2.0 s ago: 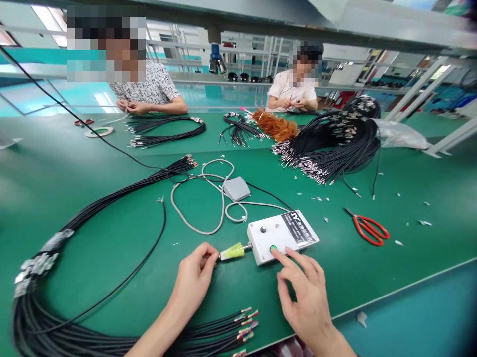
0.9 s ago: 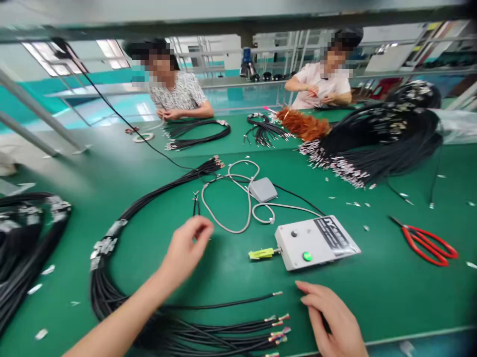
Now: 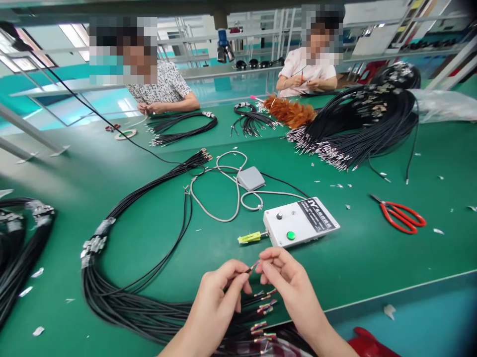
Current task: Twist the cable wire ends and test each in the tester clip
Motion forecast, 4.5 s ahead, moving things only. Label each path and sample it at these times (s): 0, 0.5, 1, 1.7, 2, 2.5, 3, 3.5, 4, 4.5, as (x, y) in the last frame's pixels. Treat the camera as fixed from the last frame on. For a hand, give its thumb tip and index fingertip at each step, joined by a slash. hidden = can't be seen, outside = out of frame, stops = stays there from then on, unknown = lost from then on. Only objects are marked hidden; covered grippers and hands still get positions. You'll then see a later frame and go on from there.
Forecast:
black cable with stripped end: (249, 270) (247, 268) (248, 272) (245, 272) (245, 270) (233, 247) (235, 244) (236, 242) (226, 243) (235, 274)
left hand: (249, 273)/(253, 283) (248, 271)/(251, 278) (252, 275)/(257, 271) (248, 264)/(243, 277) (245, 266)/(246, 279) (235, 243)/(232, 251) (237, 238)/(236, 245) (237, 238)/(236, 245) (228, 240)/(228, 244) (236, 275)/(237, 285)
right hand: (262, 260)/(260, 260) (265, 261)/(263, 264) (250, 266)/(253, 275) (258, 265)/(254, 271) (248, 270)/(255, 280) (258, 239)/(253, 236) (258, 236)/(257, 240) (300, 245)/(294, 236) (301, 253)/(295, 243) (255, 282)/(256, 276)

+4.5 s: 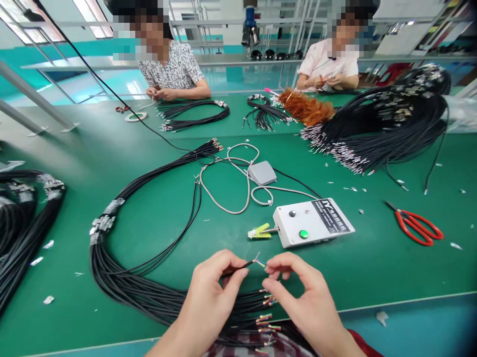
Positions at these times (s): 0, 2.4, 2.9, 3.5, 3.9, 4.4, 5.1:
red-handled scissors: (415, 225) (293, 294) (248, 272) (252, 274) (255, 277) (246, 272) (254, 272)
black cable with stripped end: (244, 266) (207, 274) (209, 278) (215, 275) (216, 276) (205, 271) (219, 270)
left hand: (247, 267)/(247, 277) (220, 269)/(221, 280) (220, 272)/(226, 272) (222, 272)/(226, 272) (226, 275)/(222, 275) (216, 266)/(219, 268) (227, 267)/(228, 268)
right hand: (265, 276)/(267, 270) (296, 311)/(272, 302) (250, 277)/(256, 269) (252, 275)/(264, 278) (254, 270)/(265, 281) (246, 270)/(254, 268) (255, 266)/(262, 275)

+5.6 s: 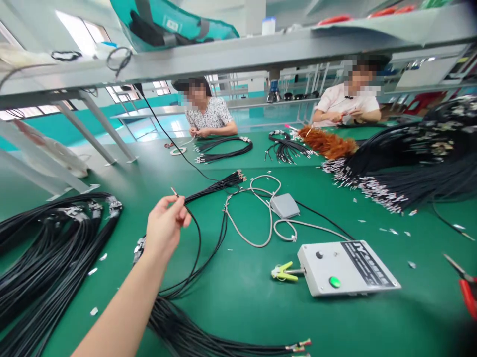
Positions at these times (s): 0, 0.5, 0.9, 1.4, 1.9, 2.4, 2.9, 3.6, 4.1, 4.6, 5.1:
red-handled scissors: (372, 311) outside stops
black cable with stripped end: (190, 215) (230, 219) stops
black cable with stripped end: hidden hidden (264, 315) (292, 305) (292, 302) (289, 301) (285, 300) (280, 300) (271, 282) (271, 271) (273, 273)
left hand: (189, 196)/(183, 201) (240, 342)/(249, 347) (241, 310)/(239, 321) (289, 303)/(293, 322) (290, 304)/(291, 325) (292, 302)/(291, 319) (288, 300)/(289, 297) (285, 290)/(273, 300) (275, 277)/(271, 285) (275, 266)/(267, 271) (277, 265)/(269, 271)

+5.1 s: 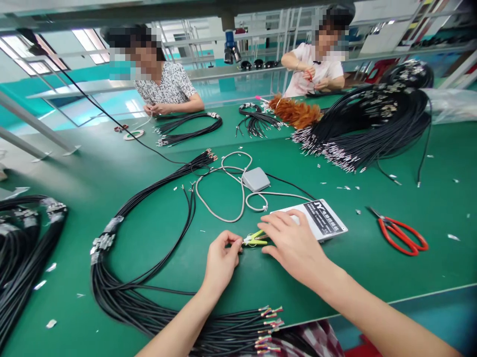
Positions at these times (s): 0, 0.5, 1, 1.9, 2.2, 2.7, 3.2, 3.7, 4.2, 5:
black cable with stripped end: (241, 245) (240, 246) (156, 199) (204, 195) stops
black cable with stripped end: hidden hidden hidden (243, 283) (237, 277) (236, 273) (241, 274) (244, 276) (239, 264) (243, 244)
left hand: (246, 237)/(240, 244) (244, 238)/(238, 245) (139, 183)/(137, 187) (245, 281)/(249, 295) (243, 278)/(245, 290) (244, 274)/(242, 287) (243, 280)/(253, 273) (248, 272)/(241, 282) (247, 258)/(239, 268) (247, 237)/(240, 243)
right hand: (266, 240)/(263, 232) (304, 255)/(301, 260) (299, 289)/(290, 288) (263, 266)/(256, 271) (252, 266)/(246, 267) (245, 276)/(243, 272) (244, 273)/(250, 283) (252, 277)/(253, 287) (259, 249)/(256, 249) (264, 237)/(262, 241)

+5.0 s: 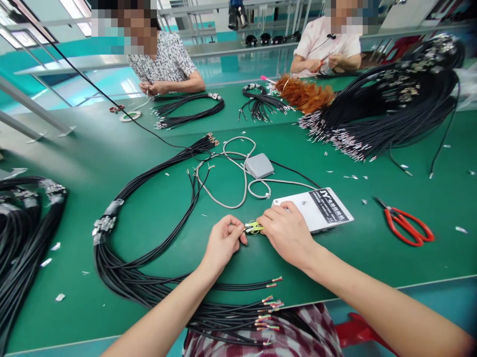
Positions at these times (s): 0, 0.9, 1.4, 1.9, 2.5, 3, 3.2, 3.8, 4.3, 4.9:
black cable with stripped end: (244, 230) (241, 231) (167, 186) (192, 183) stops
black cable with stripped end: (250, 285) (250, 285) (250, 285) (266, 267) (258, 260) (258, 257) (255, 256) (254, 261) (252, 260) (240, 232)
left hand: (249, 223)/(241, 229) (243, 226)/(240, 233) (172, 181)/(170, 179) (262, 263)/(264, 266) (263, 262)/(262, 277) (263, 258)/(263, 266) (261, 259)/(263, 254) (254, 258)/(256, 268) (251, 254)/(251, 269) (246, 226)/(240, 236)
right hand: (265, 223)/(263, 228) (311, 241)/(303, 245) (289, 275)/(278, 266) (284, 264)/(280, 267) (266, 249)/(264, 247) (268, 250)/(265, 254) (260, 255)/(259, 261) (261, 260)/(263, 270) (256, 256)/(261, 262) (266, 221)/(263, 228)

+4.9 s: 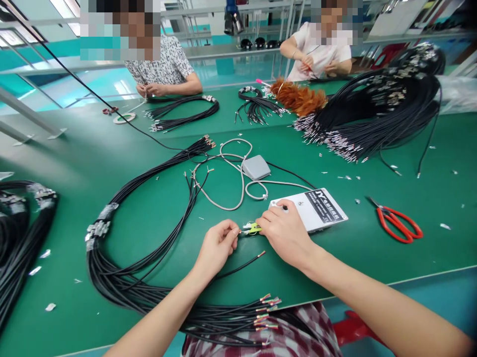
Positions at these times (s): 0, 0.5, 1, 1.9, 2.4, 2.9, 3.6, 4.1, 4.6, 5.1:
black cable with stripped end: (238, 234) (240, 232) (240, 229) (186, 190) stops
black cable with stripped end: (242, 267) (242, 267) (242, 267) (242, 267) (258, 268) (253, 267) (251, 267) (250, 265) (252, 263) (249, 264)
left hand: (244, 227)/(238, 237) (245, 226)/(240, 237) (243, 227)/(240, 236) (216, 226)/(207, 223) (256, 270)/(259, 283) (255, 268)/(257, 281) (255, 267)/(255, 279) (254, 267)/(255, 272) (253, 260)/(249, 266) (251, 256)/(246, 266)
right hand: (264, 222)/(261, 229) (263, 227)/(259, 226) (308, 244)/(300, 247) (258, 329)/(250, 326) (270, 257)/(264, 258) (269, 254)/(262, 260) (258, 267)/(257, 267) (253, 263)/(253, 267) (248, 265)/(255, 275) (249, 268)/(258, 273)

